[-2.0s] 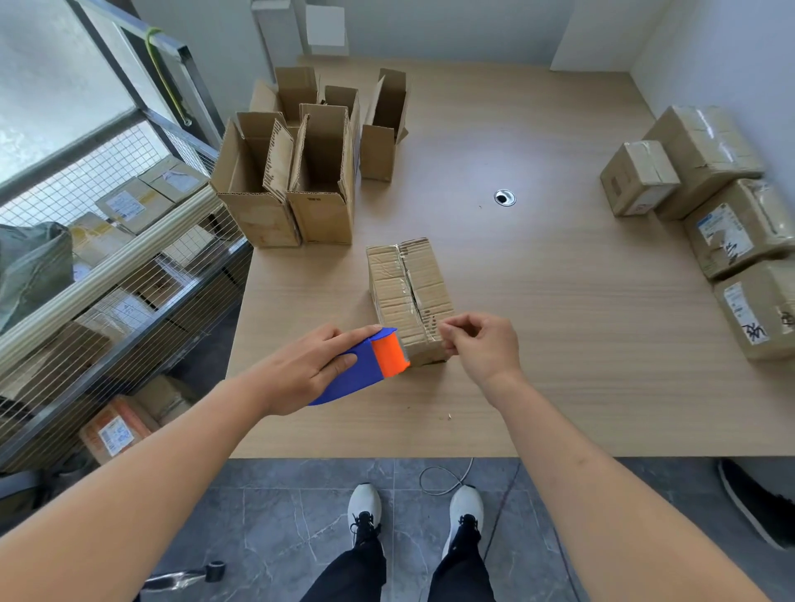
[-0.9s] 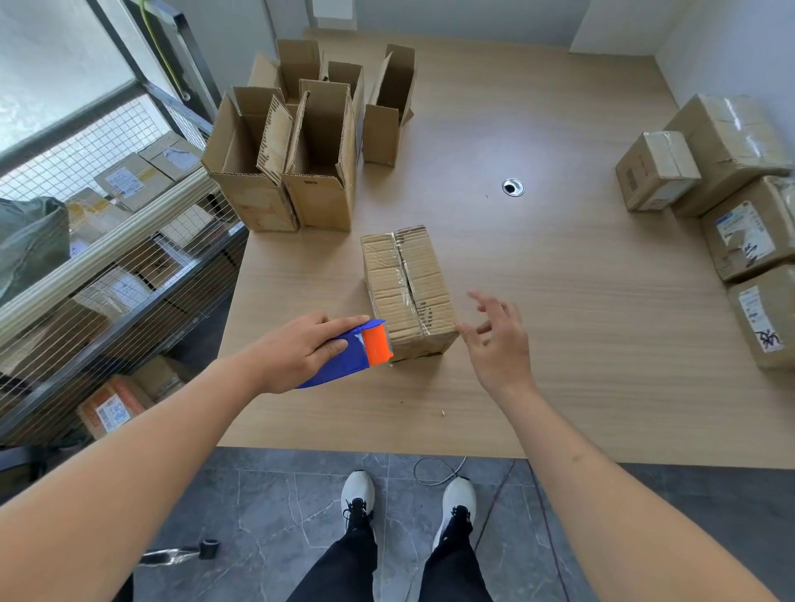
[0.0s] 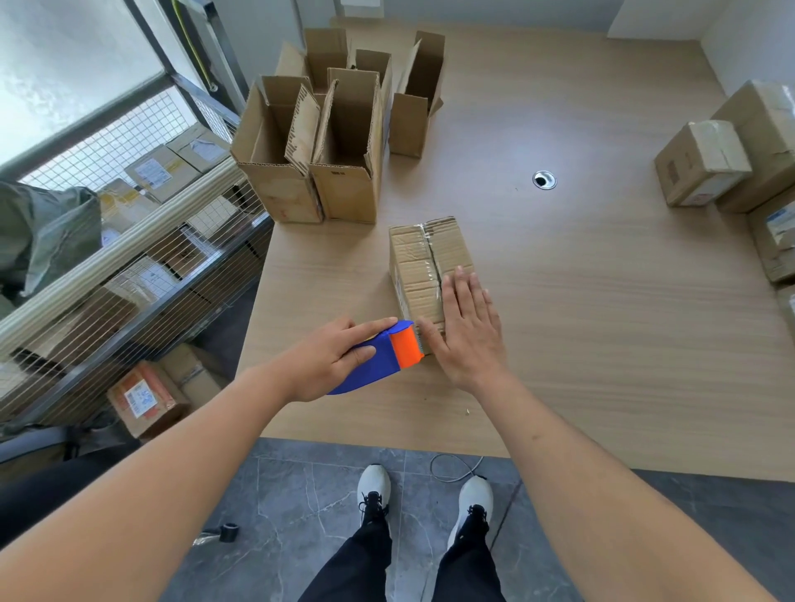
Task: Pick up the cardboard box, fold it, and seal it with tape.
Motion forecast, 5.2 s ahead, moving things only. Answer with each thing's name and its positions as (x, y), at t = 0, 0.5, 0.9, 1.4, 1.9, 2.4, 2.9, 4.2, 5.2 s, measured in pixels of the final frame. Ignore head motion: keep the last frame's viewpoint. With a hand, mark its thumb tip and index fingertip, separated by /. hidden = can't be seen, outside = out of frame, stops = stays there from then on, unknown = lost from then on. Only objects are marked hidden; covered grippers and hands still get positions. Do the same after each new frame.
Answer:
blue and orange tape dispenser: (378, 356) (339, 363) (384, 346) (363, 312) (336, 279) (337, 277) (332, 281) (371, 319) (343, 306)
taped ribbed cardboard box: (432, 281) (430, 279) (430, 280) (430, 279) (454, 283) (455, 284) (451, 280) (426, 266) (426, 266)
left hand: (371, 345)/(392, 314) (335, 348)/(358, 322) (382, 327)/(373, 325) (356, 302)/(357, 274) (329, 274)/(329, 236) (332, 272)/(337, 235) (325, 282)/(338, 239) (370, 302)/(403, 270) (349, 293)/(379, 271)
right hand: (425, 316)/(451, 276) (410, 331)/(424, 282) (411, 333)/(423, 281) (412, 337)/(425, 288) (429, 327)/(432, 275) (453, 320)/(427, 283) (394, 321)/(414, 285) (432, 304)/(427, 308) (467, 310)/(464, 308)

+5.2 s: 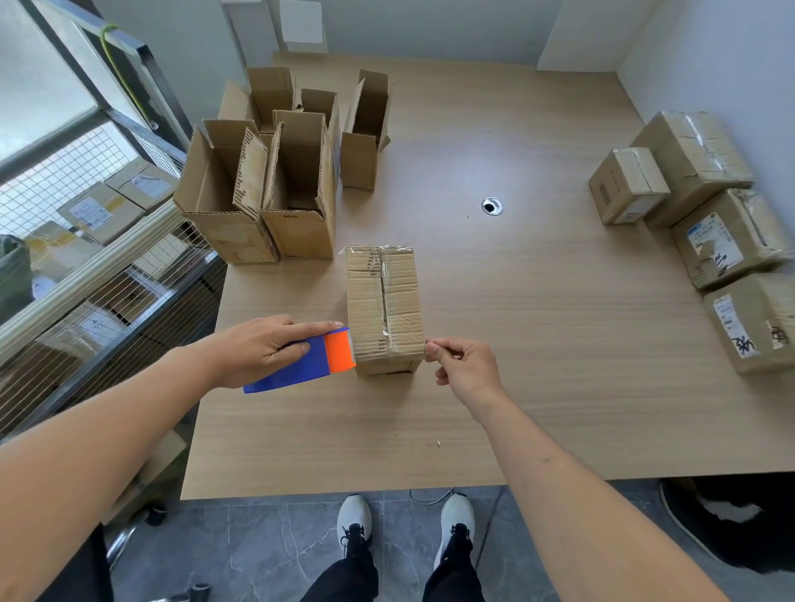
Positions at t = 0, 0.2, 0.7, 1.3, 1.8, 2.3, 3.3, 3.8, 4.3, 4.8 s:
blue and orange tape dispenser: (302, 361) (304, 359) (319, 363) (324, 380) (297, 387) (323, 382) (302, 379) (298, 386) stops
taped ribbed cardboard box: (385, 308) (385, 308) (385, 308) (387, 302) (387, 303) (386, 303) (387, 300) (388, 304) (400, 302) (402, 303)
left hand: (308, 343)/(337, 317) (310, 338)/(338, 314) (320, 344)/(348, 319) (327, 366)/(343, 332) (306, 374)/(323, 339) (334, 355)/(345, 332) (332, 388)/(330, 346) (360, 343)/(358, 320) (389, 360)/(395, 346) (400, 357)/(394, 351)
right hand: (429, 345)/(425, 344) (424, 341)/(430, 328) (402, 358)/(410, 345) (388, 344)/(392, 301) (378, 349)/(391, 301) (376, 350)/(390, 302) (370, 355)/(390, 306) (374, 374)/(394, 300) (437, 346)/(435, 337) (449, 349)/(443, 329)

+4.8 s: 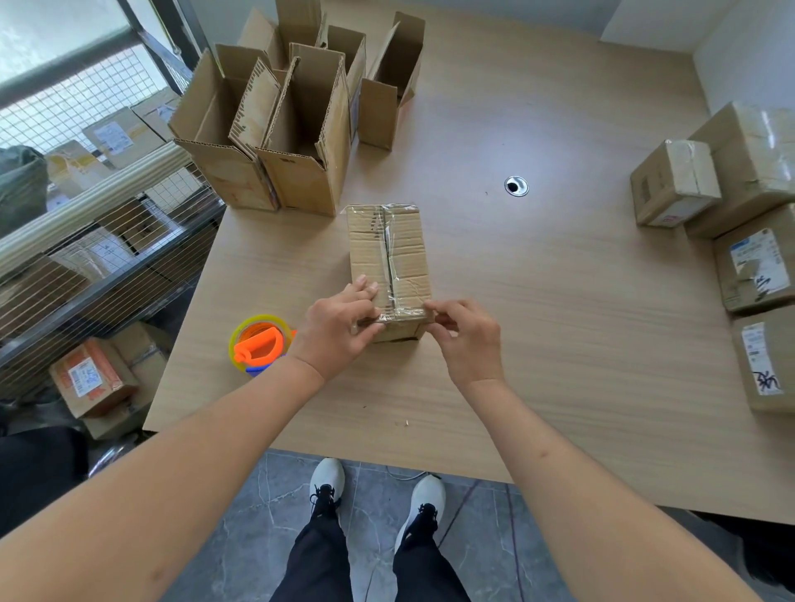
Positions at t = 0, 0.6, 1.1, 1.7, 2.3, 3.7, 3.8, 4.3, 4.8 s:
taped ribbed cardboard box: (389, 271) (412, 286) (433, 308) (438, 294) (427, 287) (422, 291) (422, 290) (420, 287) (413, 289)
left hand: (377, 328)/(372, 320) (374, 345)/(418, 312) (397, 292)/(409, 266) (392, 312)/(404, 286) (395, 345)/(398, 291) (382, 339)/(407, 312) (379, 343)/(405, 314) (375, 345)/(387, 259) (361, 310)/(365, 270)
right hand: (431, 328)/(428, 305) (414, 351)/(447, 296) (454, 355)/(448, 283) (429, 323)/(456, 282) (410, 321)/(436, 269) (422, 354)/(427, 290) (417, 353)/(427, 290) (394, 328)/(427, 288) (371, 308)/(430, 259)

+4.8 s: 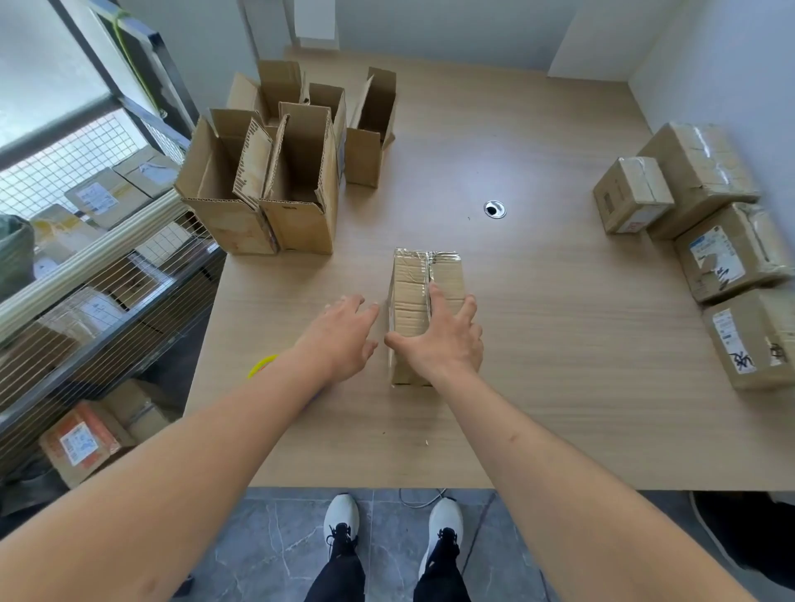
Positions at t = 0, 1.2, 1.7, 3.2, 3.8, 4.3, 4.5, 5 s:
taped ribbed cardboard box: (426, 314) (759, 333) (774, 301) (665, 260) (676, 260) stops
left hand: (375, 339)/(373, 301) outside outside (688, 256)/(678, 231) (660, 230)/(643, 193) (451, 261)/(436, 205) (365, 272)/(347, 213) (283, 248)/(272, 208)
right hand: (386, 336)/(433, 285) outside outside (717, 247)/(724, 229) (684, 217)/(661, 191) (482, 250)/(467, 218) (406, 261)/(397, 233) (313, 245)/(314, 227)

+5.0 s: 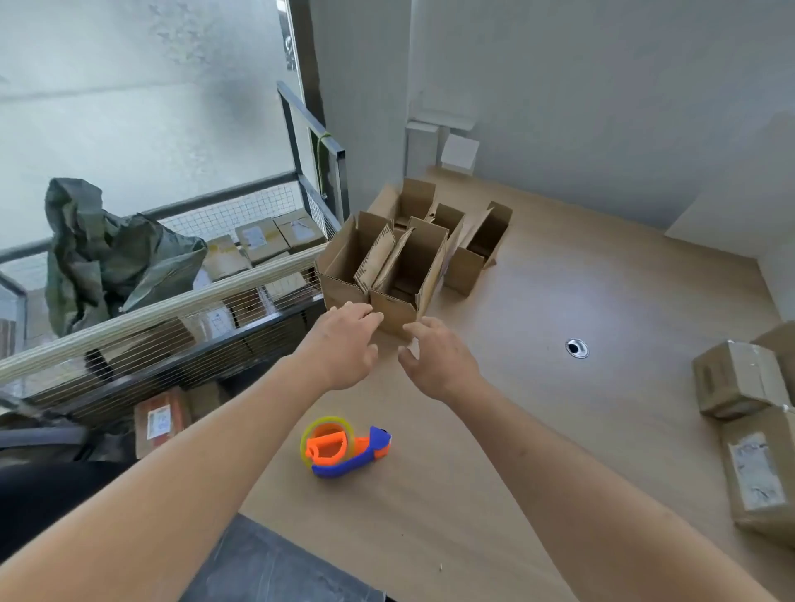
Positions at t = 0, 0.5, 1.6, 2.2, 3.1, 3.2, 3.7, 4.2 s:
oblong cardboard box with white label: (409, 277) (414, 276) (455, 370) (482, 432) (481, 442) (486, 443) (482, 451) (483, 455)
left hand: (377, 343)/(380, 308) (366, 306)/(377, 280) (420, 379)/(436, 342) (436, 410)/(449, 410) (437, 458)/(448, 460) (442, 461)/(453, 465) (459, 459)/(459, 451) (474, 460)/(474, 425)
right hand: (400, 346)/(406, 330) (390, 313)/(395, 293) (485, 422)/(482, 413) (549, 486)/(545, 474) (554, 442)/(553, 442) (562, 437)/(564, 444) (544, 430)/(533, 436) (497, 470)/(512, 434)

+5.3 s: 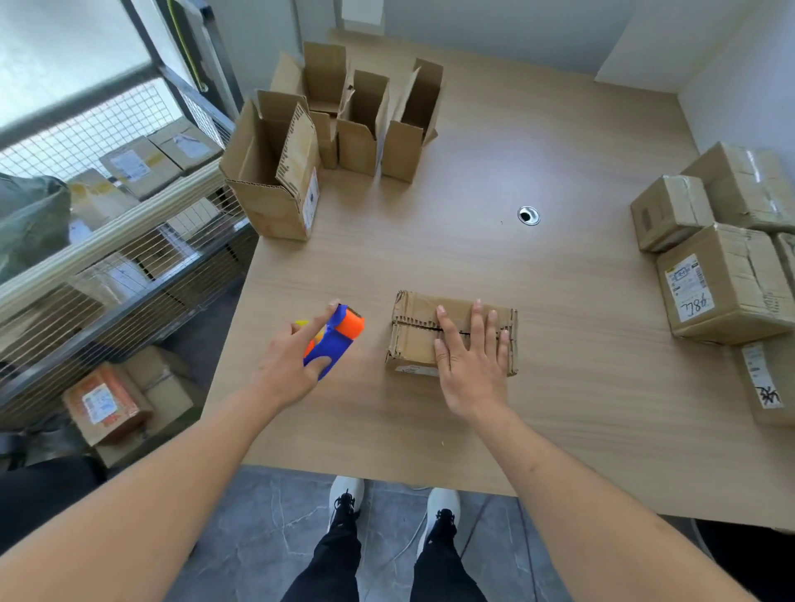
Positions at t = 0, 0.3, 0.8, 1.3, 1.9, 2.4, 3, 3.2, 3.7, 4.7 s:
blue and orange tape dispenser: (328, 341) (347, 302) (392, 327) (399, 325) (401, 322) (406, 324) (406, 323) (406, 326) (383, 336) (297, 355)
oblong cardboard box with white label: (450, 335) (410, 342) (408, 343) (408, 343) (408, 343) (408, 343) (408, 343) (408, 342) (400, 346) (410, 349)
left hand: (325, 359)/(331, 299) (333, 323)/(356, 265) (353, 331)/(417, 307) (362, 333)/(423, 308) (383, 333)/(424, 306) (388, 335)/(426, 308) (390, 340)/(430, 310) (395, 350)/(430, 314) (383, 326)/(414, 302) (317, 344)/(334, 320)
right hand: (442, 338)/(445, 306) (417, 349)/(422, 311) (443, 333)/(444, 306) (431, 330)/(433, 329) (499, 341)/(499, 347) (490, 348)/(489, 351) (492, 334)/(499, 314) (464, 327)/(480, 305) (456, 327)/(473, 303) (462, 332)/(458, 319)

